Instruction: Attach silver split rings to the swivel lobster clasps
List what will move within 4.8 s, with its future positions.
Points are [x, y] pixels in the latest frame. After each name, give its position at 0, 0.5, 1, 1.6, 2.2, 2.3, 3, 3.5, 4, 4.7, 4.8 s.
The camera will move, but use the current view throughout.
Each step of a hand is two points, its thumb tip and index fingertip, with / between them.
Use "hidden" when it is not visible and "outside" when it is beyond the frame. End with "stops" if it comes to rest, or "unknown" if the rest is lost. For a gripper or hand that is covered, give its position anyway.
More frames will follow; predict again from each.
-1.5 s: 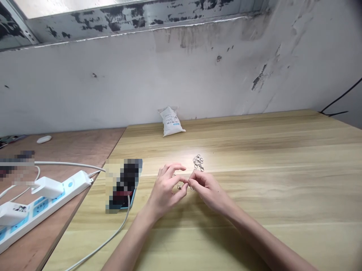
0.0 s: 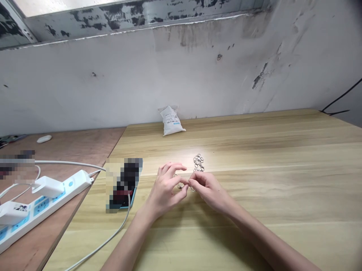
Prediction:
silver swivel lobster clasp: [192, 187] [191, 186] [188, 181] [184, 179] [187, 180] [188, 182] [190, 184] [188, 187] [186, 181] [193, 185] [193, 185]
left hand: [185, 184]/[188, 185] [185, 185]/[189, 186] [181, 181]/[183, 183] [179, 177]/[180, 180] [183, 180]/[186, 183] [182, 181]/[185, 185] [183, 182]/[185, 185] [185, 183]/[187, 186] [181, 179]/[182, 182] [178, 188]/[178, 182] [181, 186]/[180, 184]
right hand: [186, 179]/[192, 190] [187, 179]/[193, 190] [192, 180]/[192, 184] [190, 179]/[185, 179] [189, 182]/[187, 183] [190, 180]/[190, 182] [188, 186]/[185, 180] [187, 193]/[186, 191] [188, 185]/[186, 187] [203, 165]/[200, 166] [205, 163]/[202, 164]

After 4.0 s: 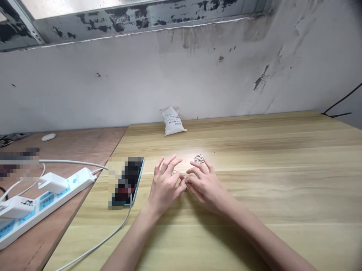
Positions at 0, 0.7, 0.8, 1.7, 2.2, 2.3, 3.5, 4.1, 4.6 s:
silver swivel lobster clasp: [187, 179] [194, 183] [194, 183] [194, 183] [194, 183] [194, 183] hidden hidden hidden
silver swivel lobster clasp: hidden [183, 188] [184, 188] [203, 198] stops
silver swivel lobster clasp: hidden hidden hidden [193, 173] [193, 173] [192, 173] [190, 177] [185, 181] [185, 189]
left hand: [182, 177]/[183, 180] [179, 186]/[179, 181] [182, 185]/[181, 183] [175, 177]/[179, 177] [180, 177]/[184, 174] [182, 176]/[186, 173] [184, 177]/[189, 177] [181, 180]/[185, 180] [169, 173]/[171, 175]
right hand: [189, 183]/[187, 186] [204, 164]/[201, 166] [206, 163]/[203, 163] [202, 170]/[200, 172] [197, 172]/[199, 174] [196, 172]/[197, 174] [191, 180]/[187, 176] [189, 184]/[182, 185] [192, 184]/[189, 186]

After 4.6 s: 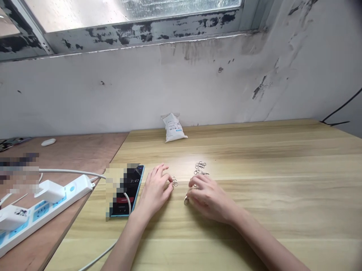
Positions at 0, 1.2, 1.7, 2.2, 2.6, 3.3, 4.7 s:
silver swivel lobster clasp: hidden [200, 187] [201, 187] [193, 186] stops
left hand: [170, 182]/[172, 184] [180, 187]/[182, 188] [182, 187]/[184, 189] [191, 190]/[192, 191] [187, 187]/[190, 187] [187, 188]/[190, 187] [184, 186]/[187, 188]
right hand: [194, 194]/[191, 196] [202, 186]/[202, 187] [207, 186]/[206, 188] [194, 187]/[195, 193] [191, 187]/[191, 190] [191, 186]/[190, 190] [195, 181]/[194, 186]

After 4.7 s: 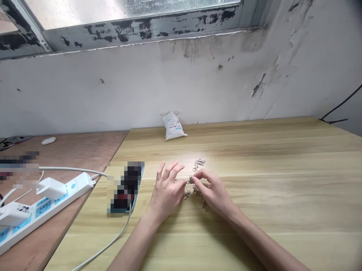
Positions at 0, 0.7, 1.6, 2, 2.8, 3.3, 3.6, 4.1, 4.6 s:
left hand: [183, 182]/[186, 185] [187, 184]/[189, 184] [185, 184]/[188, 183] [185, 181]/[187, 180] [182, 179]/[184, 180] [184, 183]/[188, 184] [189, 185]/[191, 183] [192, 183]/[193, 183] [181, 179]/[184, 180]

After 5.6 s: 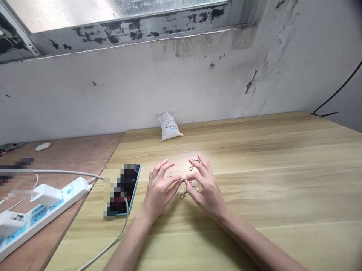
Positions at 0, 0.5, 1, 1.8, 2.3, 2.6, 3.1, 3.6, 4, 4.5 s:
silver swivel lobster clasp: [183, 194] [183, 194] [183, 194] [183, 194] [186, 196] [188, 197] [193, 202] stops
silver swivel lobster clasp: [192, 168] [192, 168] [192, 168] [192, 168] [197, 169] [198, 169] [190, 175] [185, 178] stops
left hand: [177, 180]/[182, 179] [180, 181]/[184, 181] [173, 179]/[173, 181] [169, 180]/[173, 179] [188, 187]/[189, 178] [186, 188]/[190, 182] [187, 182]/[189, 175] [183, 179]/[185, 181] [182, 180]/[184, 181] [181, 182]/[183, 185]
right hand: [188, 181]/[187, 183] [189, 179]/[187, 181] [192, 173]/[191, 175] [196, 171]/[194, 168] [199, 168]/[200, 173] [202, 169]/[200, 172] [193, 171]/[195, 172] [187, 177]/[190, 178] stops

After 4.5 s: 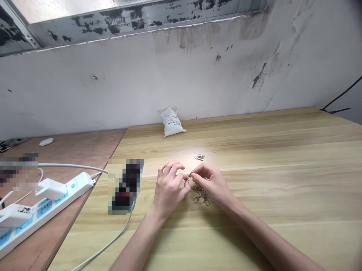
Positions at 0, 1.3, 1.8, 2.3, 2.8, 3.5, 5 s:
silver swivel lobster clasp: [190, 176] [191, 182] [195, 183] [189, 179] [190, 178] [188, 177] [197, 182]
left hand: [185, 178]/[187, 181] [184, 179]/[188, 181] [187, 181]/[190, 185] [184, 178]/[188, 179] [183, 178]/[187, 181] [182, 178]/[184, 180] [173, 177]/[176, 177]
right hand: [190, 174]/[194, 177] [191, 178]/[185, 182] [195, 178]/[196, 189] [193, 178]/[193, 179] [192, 177]/[189, 177] [193, 176]/[189, 179] [199, 172]/[197, 170]

